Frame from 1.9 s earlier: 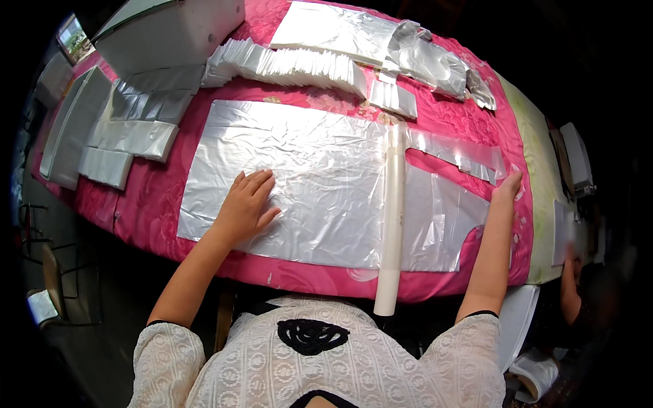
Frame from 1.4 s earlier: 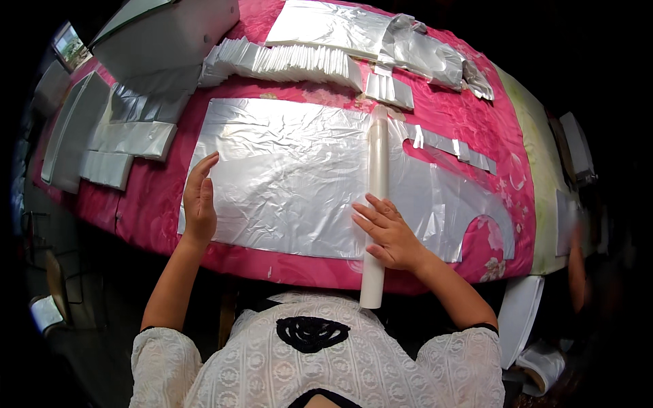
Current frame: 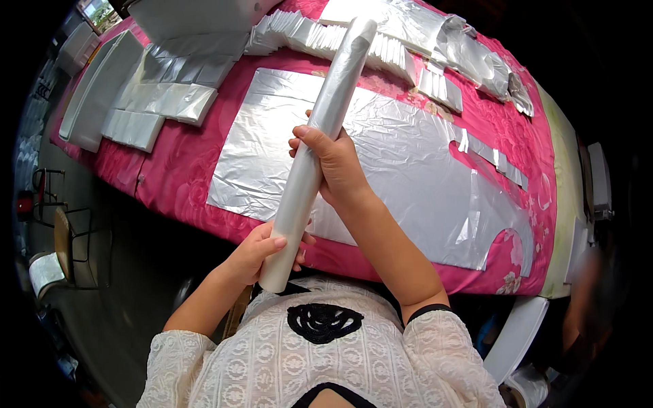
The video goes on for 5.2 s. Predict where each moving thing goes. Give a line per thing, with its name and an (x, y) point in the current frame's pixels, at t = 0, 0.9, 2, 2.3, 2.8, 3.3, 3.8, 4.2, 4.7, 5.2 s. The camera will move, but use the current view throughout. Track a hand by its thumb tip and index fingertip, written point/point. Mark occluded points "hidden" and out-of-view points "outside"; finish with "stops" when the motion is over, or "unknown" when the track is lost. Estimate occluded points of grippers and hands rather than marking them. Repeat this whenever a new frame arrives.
white plastic tube: (314, 151) (340, 201) (314, 243) (310, 253) (376, 200) (378, 209) (468, 176) (396, 178) (418, 124) (418, 124)
translucent plastic bag: (329, 110) (372, 161) (411, 174) (401, 183) (394, 175) (393, 176) (391, 187) (385, 192) (382, 199) (376, 231)
left hand: (285, 248)/(303, 224) (313, 262)/(311, 247) (253, 303)/(265, 288) (248, 278)/(267, 258) (358, 260)/(375, 226) (361, 288)/(373, 243) (365, 265)/(375, 215) (368, 287)/(383, 241) (347, 278)/(359, 264) (356, 251)/(377, 227)
right hand: (301, 128)/(307, 114) (372, 138)/(370, 133) (466, 138)/(463, 141) (462, 135)/(459, 138) (424, 131)/(424, 136) (386, 213)/(386, 187) (464, 192)/(474, 171) (397, 190)/(397, 163) (397, 196)/(386, 179) (389, 226)/(384, 211)

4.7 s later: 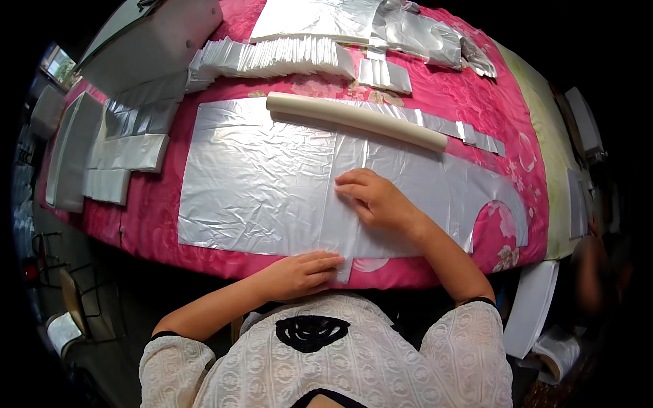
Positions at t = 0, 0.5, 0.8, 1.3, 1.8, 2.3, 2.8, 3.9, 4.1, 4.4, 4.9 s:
translucent plastic bag: (342, 204) (341, 237) (348, 217) (350, 181) (349, 177) (346, 215) (342, 189) (342, 186) (333, 191) (259, 264) (319, 190)
left hand: (325, 288)/(333, 273) (325, 261)/(338, 234) (325, 217)/(332, 194) (344, 229)/(345, 189) (331, 206)/(337, 200) (328, 239)/(337, 208) (328, 196)/(322, 162) (333, 235)/(324, 198) (286, 280)/(292, 280) (257, 278)/(266, 287) (270, 270)/(267, 248)
right hand: (357, 197)/(339, 183) (355, 229)/(345, 216) (361, 209)/(355, 204) (356, 193)/(363, 187) (365, 192)/(353, 172) (363, 220)/(356, 212) (358, 189)/(359, 202) (341, 197)/(344, 168) (298, 209)/(308, 171) (245, 279)/(244, 246) (330, 186)/(329, 181)

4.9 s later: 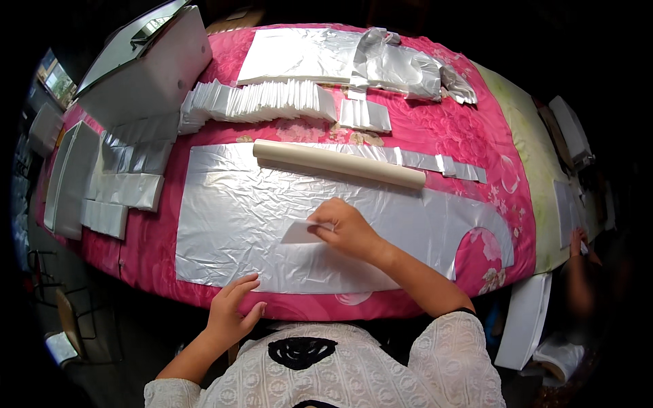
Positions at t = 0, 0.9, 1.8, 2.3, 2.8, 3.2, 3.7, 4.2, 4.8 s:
translucent plastic bag: (304, 232) (377, 122) hidden hidden hidden hidden hidden hidden hidden
stack of folded plastic bags: (364, 116) (365, 120) (346, 188) (332, 238) (320, 250) (321, 254) (168, 235) (139, 226) (137, 225)
left hand: (262, 305)/(258, 286) (365, 113)/(343, 115) (355, 209)/(318, 161) (330, 250)/(320, 224) (312, 258)/(307, 228) (310, 264)/(304, 233) (169, 246)/(167, 238) (136, 229)/(138, 228) (118, 235)/(140, 235)
right hand: (315, 228)/(313, 223) (377, 117)/(393, 116) (345, 208)/(360, 168) (332, 254)/(344, 211) (334, 252)/(326, 236) (334, 255)/(329, 236) (287, 266)/(281, 242) (196, 280)/(189, 264) (214, 289)/(207, 273)

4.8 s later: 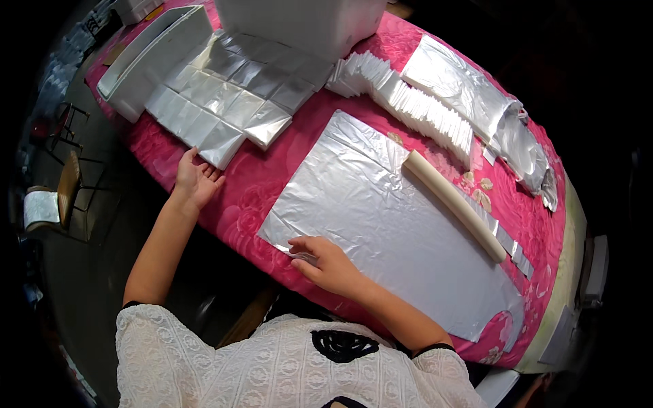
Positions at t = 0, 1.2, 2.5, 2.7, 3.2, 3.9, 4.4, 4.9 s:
stack of folded plastic bags: hidden (455, 143) (458, 141) (462, 142) (456, 177) (397, 252) (394, 263) (400, 263)
left hand: (194, 144)/(216, 156) (330, 243)/(329, 206) (332, 253)/(334, 218) (333, 252)/(333, 216) (413, 224)/(415, 186) (399, 262)/(401, 233) (390, 263)/(395, 249) (390, 264)/(394, 252)
right hand: (298, 264)/(295, 242) (447, 134)/(459, 143) (455, 137)/(464, 140) (465, 140)/(470, 142) (458, 188)/(465, 169) (386, 265)/(419, 222) (394, 264)/(403, 248) (408, 269)/(412, 259)

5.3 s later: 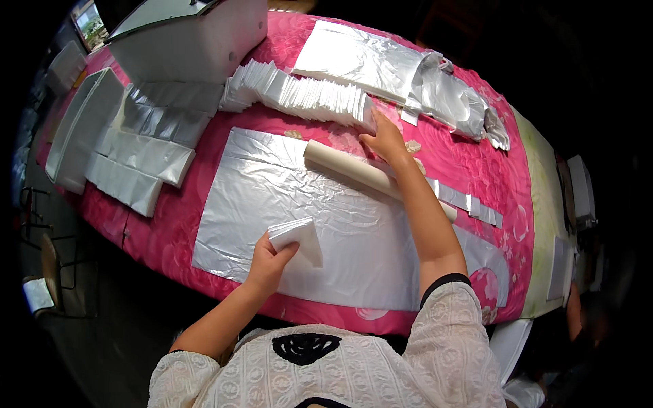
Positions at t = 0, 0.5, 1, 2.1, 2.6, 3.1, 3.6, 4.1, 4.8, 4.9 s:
white plastic tube: (383, 182) (383, 182) (383, 182) (383, 182) (383, 182) (383, 182) (385, 180) (377, 252) (394, 261) (394, 261)
stack of folded plastic bags: (297, 240) (294, 234) (286, 231) (243, 234) (170, 205) (163, 204) stops
single folded plastic bag: (368, 114) (374, 118) (303, 224) hidden hidden hidden hidden hidden hidden hidden
translucent plastic bag: (342, 219) (342, 219) (342, 219) (342, 219) (342, 219) (342, 219) (342, 219) (342, 219) (408, 252) (416, 258)
left hand: (296, 244)/(295, 230) (293, 232)/(294, 224) (292, 231)/(288, 223) (240, 245)/(236, 234) (159, 208)/(167, 204) (146, 205)/(164, 203) (246, 268)/(238, 243) (376, 275)/(383, 234) (391, 283)/(402, 244) (398, 285)/(405, 247)
right hand: (366, 131)/(372, 109) (381, 137)/(376, 131) (308, 258)/(300, 231) (303, 252)/(302, 226) (181, 228)/(187, 207) (171, 217)/(174, 200) (408, 213)/(414, 186) (389, 286)/(396, 262) (491, 266)/(494, 267) (473, 268)/(477, 272)

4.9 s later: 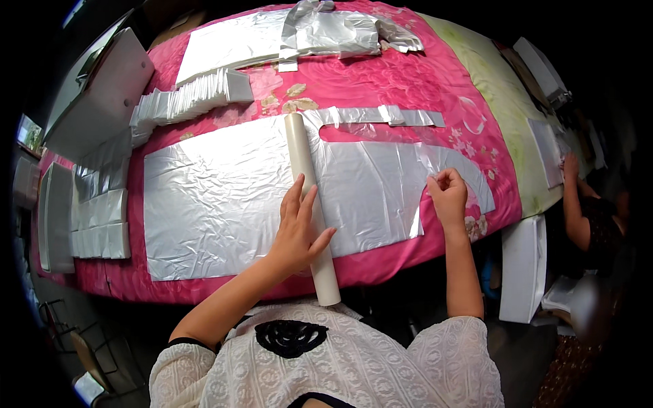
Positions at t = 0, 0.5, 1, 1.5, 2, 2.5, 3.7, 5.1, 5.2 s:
white plastic tube: (310, 206) (298, 211) (320, 211) (325, 211) (316, 210) (316, 208) (316, 208) (177, 234) (170, 231)
translucent plastic bag: (332, 194) (279, 212) (261, 206) (259, 199) (259, 201) (261, 198) (271, 195) (228, 187) (217, 183)
left hand: (329, 230)/(315, 186) (210, 227)/(214, 231) (173, 227)/(176, 228) (292, 219)/(293, 184) (310, 225)/(302, 189) (311, 228)/(303, 192) (236, 215)/(205, 189) (188, 299)/(165, 281) (192, 299)/(166, 285)
right hand: (427, 181)/(434, 184) (315, 285)/(337, 269) (333, 292)/(353, 292) (337, 294)/(353, 290) (309, 168)/(318, 187) (391, 63)/(389, 62) (257, 163)/(263, 110) (174, 243)/(166, 227) (161, 245)/(152, 228)

